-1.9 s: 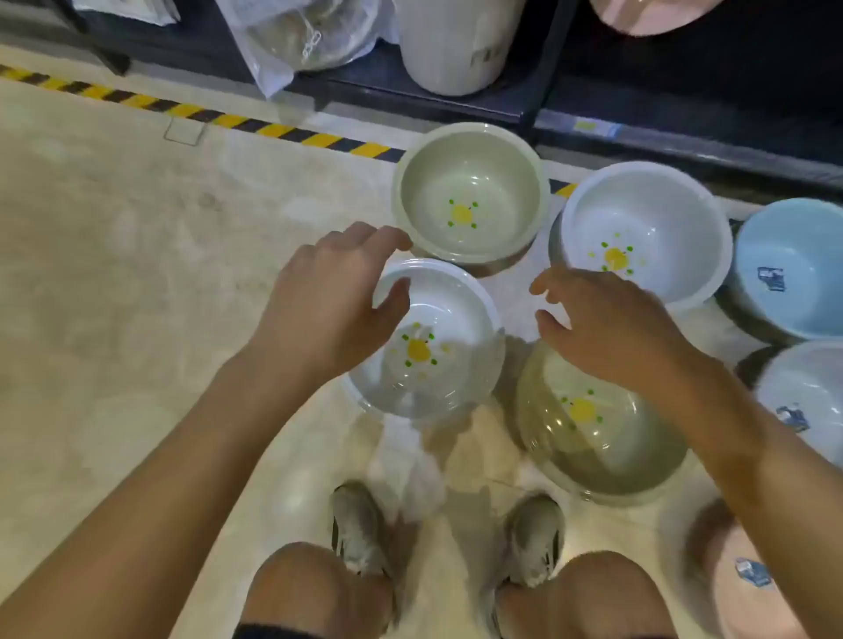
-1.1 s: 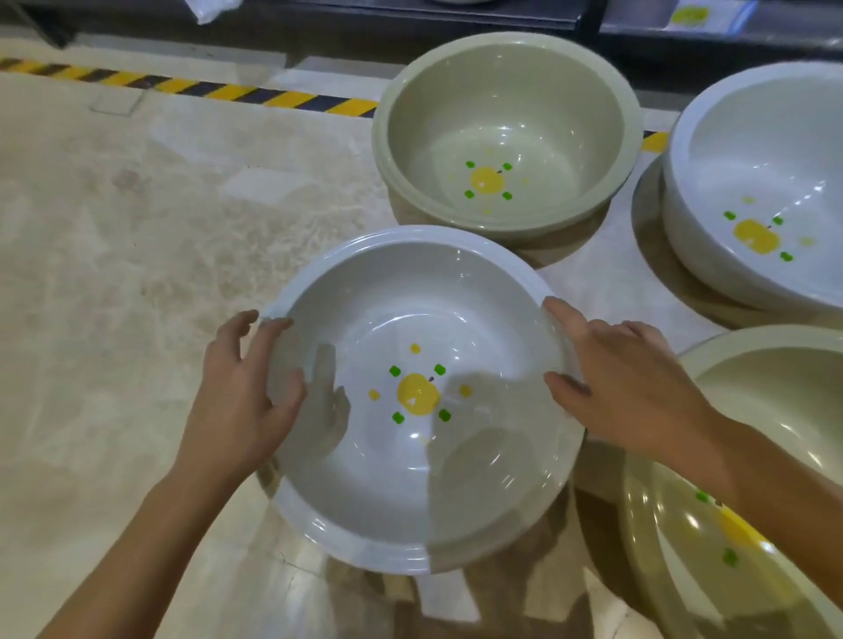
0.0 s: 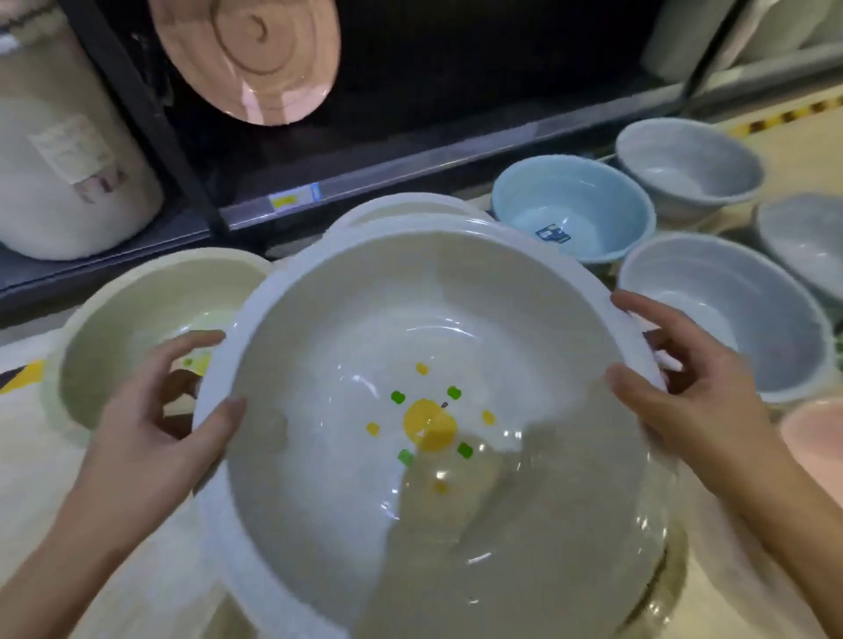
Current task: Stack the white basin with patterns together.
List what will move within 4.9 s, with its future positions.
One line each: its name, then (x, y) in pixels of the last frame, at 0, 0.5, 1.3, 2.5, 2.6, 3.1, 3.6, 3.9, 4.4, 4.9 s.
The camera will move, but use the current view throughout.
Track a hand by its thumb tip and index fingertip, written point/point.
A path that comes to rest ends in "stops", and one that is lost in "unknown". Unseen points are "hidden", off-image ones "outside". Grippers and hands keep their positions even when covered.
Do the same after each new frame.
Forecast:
white basin with fruit pattern: (435, 441) (537, 496) (514, 509) (541, 420) (541, 420) (541, 420) (541, 420) (541, 420) (541, 420) hidden
green basin with fruit pattern: (151, 329) (151, 329) (151, 329) (151, 329) (151, 329) (151, 329) (188, 354) (186, 357) (261, 347) (547, 462)
left hand: (231, 401)/(224, 344) (419, 419)/(425, 375) (414, 452)/(406, 408) outside outside outside (69, 390)/(47, 361) (43, 386)/(30, 355) (60, 338)/(42, 283) (377, 394)/(379, 333)
right hand: (596, 368)/(605, 290) (720, 473)/(727, 411) (663, 495)/(672, 441) (301, 288)/(321, 257) (222, 283)/(249, 259) (236, 306)/(249, 296) (257, 326)/(267, 278) (262, 323)/(271, 273) (372, 314)/(385, 237) (743, 539)/(785, 456)

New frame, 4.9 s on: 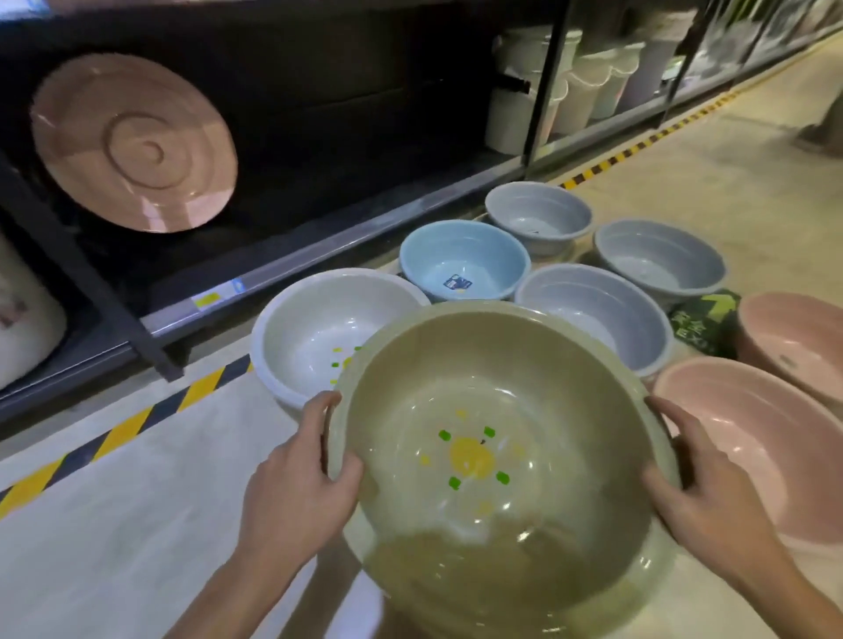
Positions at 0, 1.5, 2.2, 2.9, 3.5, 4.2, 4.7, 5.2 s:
green basin with fruit pattern: (501, 468) (487, 503) (490, 473) (490, 473) (490, 473) (490, 473) hidden hidden
white basin with fruit pattern: (332, 336) (332, 336) (332, 336) (332, 336) (346, 323) (424, 369) (519, 488) (501, 511)
left hand: (352, 446)/(342, 393) (395, 497)/(378, 450) (272, 403)/(263, 392) (261, 354)/(250, 348) (270, 361)/(260, 331) (286, 362)/(276, 314) (365, 465)/(373, 413) (381, 500)/(385, 447)
right hand: (638, 471)/(643, 404) (606, 525)/(617, 465) (491, 359)/(488, 339) (426, 325)/(431, 314) (418, 335)/(425, 304) (563, 360)/(568, 299) (660, 467)/(660, 401) (627, 501)/(628, 444)

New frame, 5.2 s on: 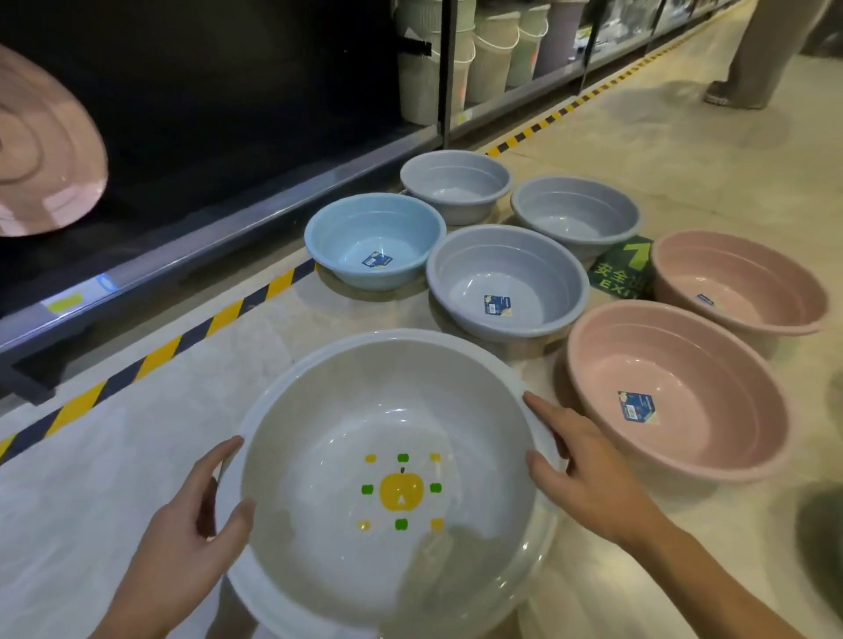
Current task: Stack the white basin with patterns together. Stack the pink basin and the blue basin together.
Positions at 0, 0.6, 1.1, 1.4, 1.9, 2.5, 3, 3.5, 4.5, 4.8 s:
white basin with fruit pattern: (393, 487) (387, 487) (388, 435) stops
teal blue basin: hidden outside outside outside outside outside outside outside (705, 382) (650, 401)
left hand: (247, 498)/(247, 436) (274, 522)/(269, 445) (303, 458)/(280, 379) (499, 378)/(472, 299) (656, 356)/(625, 322) (753, 204)/(723, 195) outside outside (681, 287)/(681, 250) (605, 320)/(620, 280)
right hand: (525, 454)/(525, 393) (519, 466)/(522, 401) (655, 480)/(645, 402) outside outside/(818, 343) (837, 250)/(814, 243) outside outside outside (825, 370)/(816, 330)

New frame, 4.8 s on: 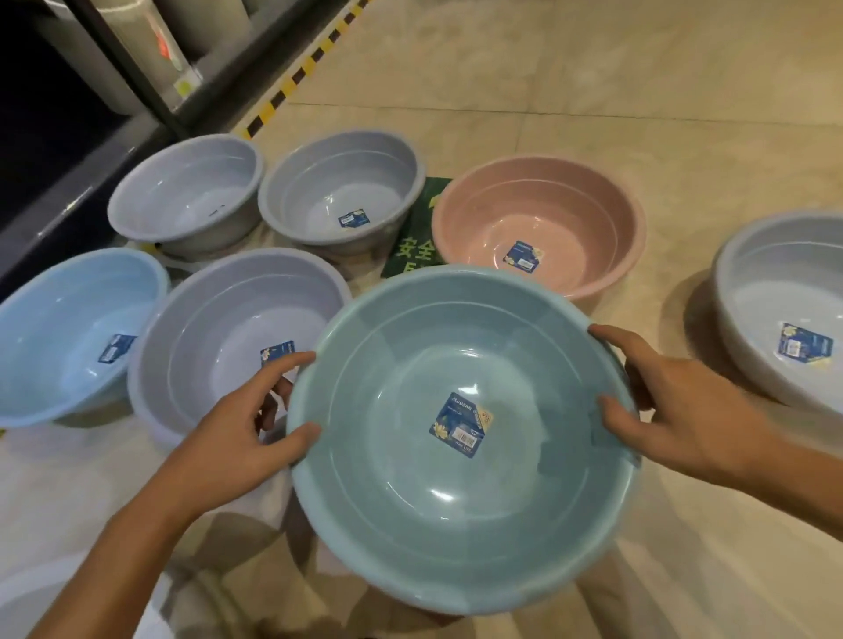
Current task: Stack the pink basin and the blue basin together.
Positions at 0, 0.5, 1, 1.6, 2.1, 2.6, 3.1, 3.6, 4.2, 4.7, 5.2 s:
teal blue basin: (464, 439) (458, 459) (453, 460) (482, 387) (482, 387) (482, 387) (482, 387) hidden hidden hidden hidden
gray basin: (793, 310) (793, 310) (793, 310) (793, 310) (793, 310) (814, 335) (713, 302) (464, 409) (455, 447) (453, 451) (446, 407)
left hand: (318, 424)/(320, 356) (340, 456)/(335, 387) (352, 430)/(344, 378) (666, 304)/(657, 249) (813, 260)/(794, 225) (770, 305)/(753, 262) (665, 256)/(649, 183) (351, 449)/(326, 360) (360, 513)/(323, 420) (367, 486)/(321, 406) (409, 345)/(409, 307)
right hand: (598, 405)/(588, 332) (569, 426)/(565, 360) (575, 415)/(578, 351) (839, 358)/(837, 326) outside outside outside (652, 421)/(645, 336) (587, 460)/(587, 383) (583, 463)/(584, 390) (613, 357)/(603, 323)

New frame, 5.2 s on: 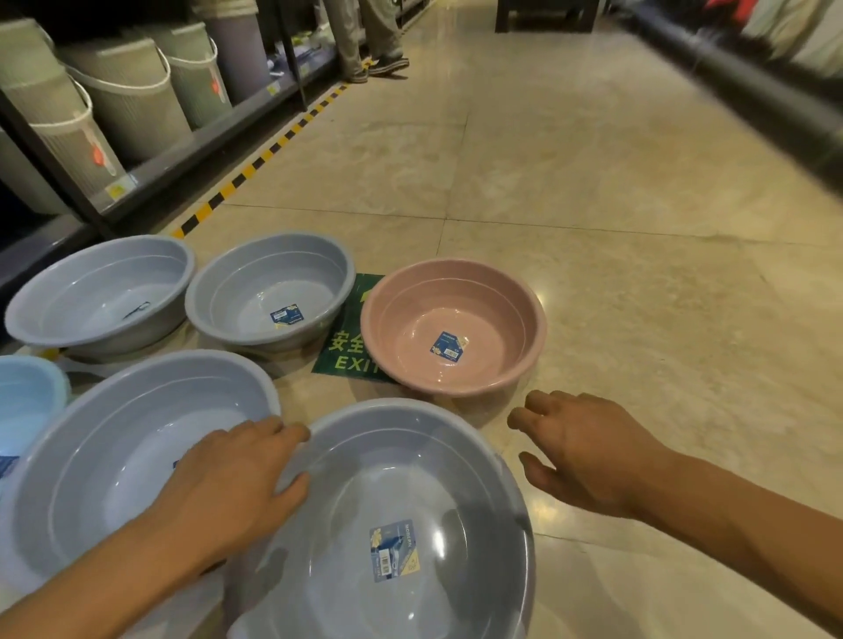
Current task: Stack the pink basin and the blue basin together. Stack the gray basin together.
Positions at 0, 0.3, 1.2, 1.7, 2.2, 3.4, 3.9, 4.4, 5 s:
pink basin: (453, 327) (453, 327) (453, 327) (459, 332) (429, 323) (387, 529) (396, 527) (396, 534) (375, 500)
left hand: (327, 456)/(330, 414) (360, 363)/(362, 336) (380, 282)/(370, 277) (389, 332)/(364, 314) (361, 330)/(335, 285) outside outside/(220, 631) outside (150, 552)/(119, 556)
right hand: (516, 452)/(508, 417) (483, 380)/(476, 356) (493, 275)/(489, 267) (509, 287)/(496, 264) (502, 261)/(481, 234) (429, 405)/(379, 383) (447, 424)/(404, 403) (442, 432)/(414, 410) (325, 384)/(308, 375)

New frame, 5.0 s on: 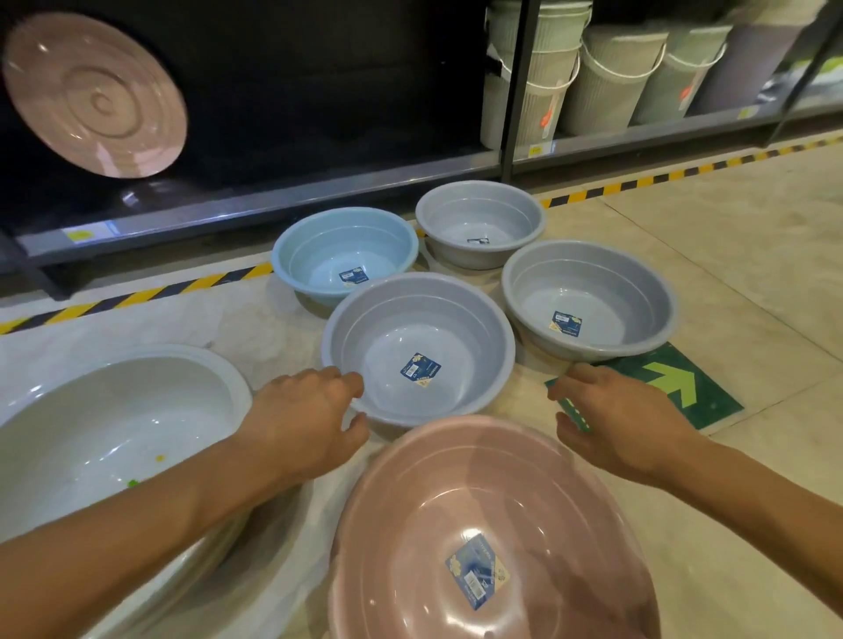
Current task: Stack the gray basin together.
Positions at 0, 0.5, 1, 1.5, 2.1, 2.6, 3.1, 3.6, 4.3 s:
lavender-gray basin: (419, 348) (419, 348) (422, 356) (421, 332) (472, 422) (493, 570) (492, 598) (489, 591) (491, 600)
left hand: (374, 403)/(362, 386) (349, 337)/(339, 317) (340, 359)/(328, 329) (327, 324)/(320, 294) (323, 420)/(327, 351) (328, 601)/(331, 495) outside/(341, 534) (351, 620)/(349, 528) (361, 525)/(358, 495)
right hand: (553, 414)/(546, 393) (514, 335)/(515, 329) (495, 349)/(498, 316) (510, 320)/(516, 288) (621, 413)/(619, 358) (664, 580)/(650, 495) (639, 614)/(633, 534) (623, 609)/(625, 534) (596, 538)/(589, 489)

